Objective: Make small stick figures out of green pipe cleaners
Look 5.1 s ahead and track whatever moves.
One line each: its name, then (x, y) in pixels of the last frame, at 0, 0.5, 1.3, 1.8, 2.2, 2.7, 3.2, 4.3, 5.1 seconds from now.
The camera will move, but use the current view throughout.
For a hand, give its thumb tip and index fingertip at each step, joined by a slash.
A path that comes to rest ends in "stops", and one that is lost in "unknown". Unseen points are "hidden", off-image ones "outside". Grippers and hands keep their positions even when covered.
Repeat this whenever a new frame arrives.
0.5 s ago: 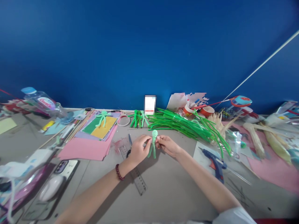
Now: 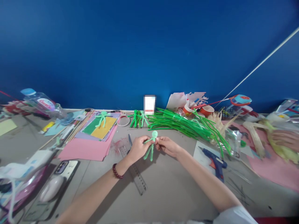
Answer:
light green pipe cleaner stick figure: (152, 143) (152, 143) (152, 140) (155, 138) (158, 134) (153, 141) (137, 126) (138, 116) (138, 116)
left hand: (153, 141)/(152, 144) (153, 141)/(151, 146) (151, 138)/(152, 136) (150, 136)/(154, 138) (152, 139)/(156, 143) (152, 139)/(155, 139) (137, 124)/(136, 125) (149, 128)/(149, 129) (148, 135)/(150, 133)
right hand: (156, 139)/(156, 144) (155, 140)/(154, 145) (154, 139)/(154, 142) (157, 135)/(156, 140) (161, 130)/(160, 134) (153, 137)/(153, 136) (163, 149)/(161, 150) (160, 126)/(159, 126) (166, 121)/(163, 122)

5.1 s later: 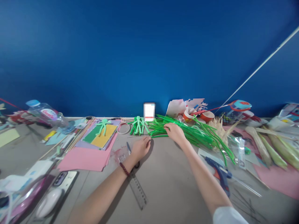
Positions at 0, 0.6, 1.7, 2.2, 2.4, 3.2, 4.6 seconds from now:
green pipe cleaner: (161, 130) (163, 127) (152, 126) (153, 145) (157, 150) (157, 144) (154, 149)
left hand: (149, 142)/(151, 140) (155, 144)/(153, 131) (129, 124)/(132, 125) (142, 132)/(142, 133) (146, 134)/(145, 131) (149, 137)/(148, 137) (148, 138)/(148, 138)
right hand: (166, 128)/(164, 129) (163, 125)/(166, 125) (172, 118)/(169, 120) (163, 124)/(159, 125) (158, 128)/(157, 133) (150, 137)/(150, 138) (149, 140)/(150, 140)

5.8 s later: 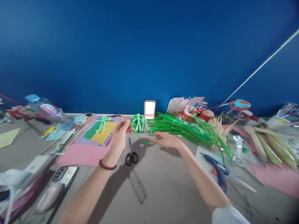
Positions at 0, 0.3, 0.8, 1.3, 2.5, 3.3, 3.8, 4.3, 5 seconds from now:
green pipe cleaner: (143, 141) (142, 141) (137, 143) (143, 157) (149, 155) (159, 147) (146, 127) (144, 130) (146, 135)
left hand: (130, 122)/(129, 122) (124, 118)/(122, 119) (119, 117)/(118, 118) (135, 125)/(134, 125) (149, 137)/(148, 136) (142, 129)/(140, 129) (135, 125)/(133, 124) (134, 124)/(133, 125) (140, 128)/(138, 129)
right hand: (153, 140)/(152, 137) (160, 141)/(157, 141) (157, 147)/(150, 135) (153, 139)/(147, 142) (155, 145)/(155, 149) (152, 139)/(151, 134) (156, 128)/(156, 126) (154, 135)/(154, 135) (155, 145)/(152, 144)

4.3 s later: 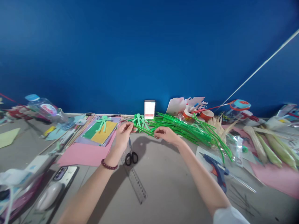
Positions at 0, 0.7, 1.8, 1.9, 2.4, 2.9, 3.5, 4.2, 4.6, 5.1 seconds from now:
left hand: (134, 124)/(133, 125) (140, 128)/(138, 129) (140, 128)/(139, 128) (140, 128)/(140, 126) (144, 131)/(144, 131) (142, 129)/(141, 130) (141, 129)/(142, 128) (137, 127)/(137, 128) (135, 126)/(135, 127) (134, 125)/(133, 125)
right hand: (154, 135)/(154, 135) (155, 144)/(152, 144) (151, 143)/(153, 145) (151, 141)/(153, 143) (151, 138)/(150, 140) (149, 140)/(149, 143) (148, 144)/(149, 147) (150, 142)/(150, 145) (149, 144)/(151, 146) (147, 143)/(148, 145)

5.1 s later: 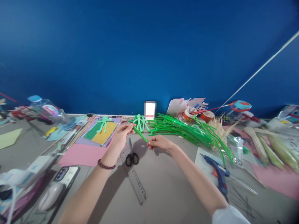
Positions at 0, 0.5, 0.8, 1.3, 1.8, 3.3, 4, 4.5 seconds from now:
green pipe cleaner: (142, 135) (144, 135) (149, 142) (148, 141) (147, 137) (139, 135) (141, 134) (141, 132)
left hand: (134, 126)/(133, 126) (135, 126)/(135, 127) (143, 130)/(142, 132) (143, 130)/(143, 132) (145, 135)/(147, 133) (134, 126)/(132, 127) (135, 126)/(134, 126) (131, 124)/(130, 124)
right hand: (147, 144)/(148, 146) (149, 141)/(151, 145) (149, 138)/(145, 143) (147, 139)/(145, 141) (147, 139)/(148, 142) (143, 142)/(143, 146) (146, 139)/(145, 145) (148, 138)/(146, 141)

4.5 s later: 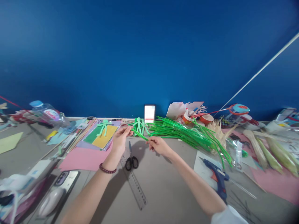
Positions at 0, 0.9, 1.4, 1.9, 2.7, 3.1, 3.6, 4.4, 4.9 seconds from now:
green pipe cleaner: (141, 136) (145, 140) (147, 143) stops
left hand: (132, 128)/(130, 128) (141, 139)/(143, 136) (149, 145)/(151, 144) (149, 143)/(149, 145) (149, 142)/(150, 143) (150, 142)/(151, 143) (151, 142)/(151, 146) stops
right hand: (148, 142)/(146, 145) (153, 142)/(151, 141) (152, 141)/(149, 141) (153, 140)/(152, 142) (156, 138)/(153, 141) (155, 136)/(152, 137) (164, 132)/(162, 130) (167, 133)/(165, 131) (169, 130)/(166, 128)

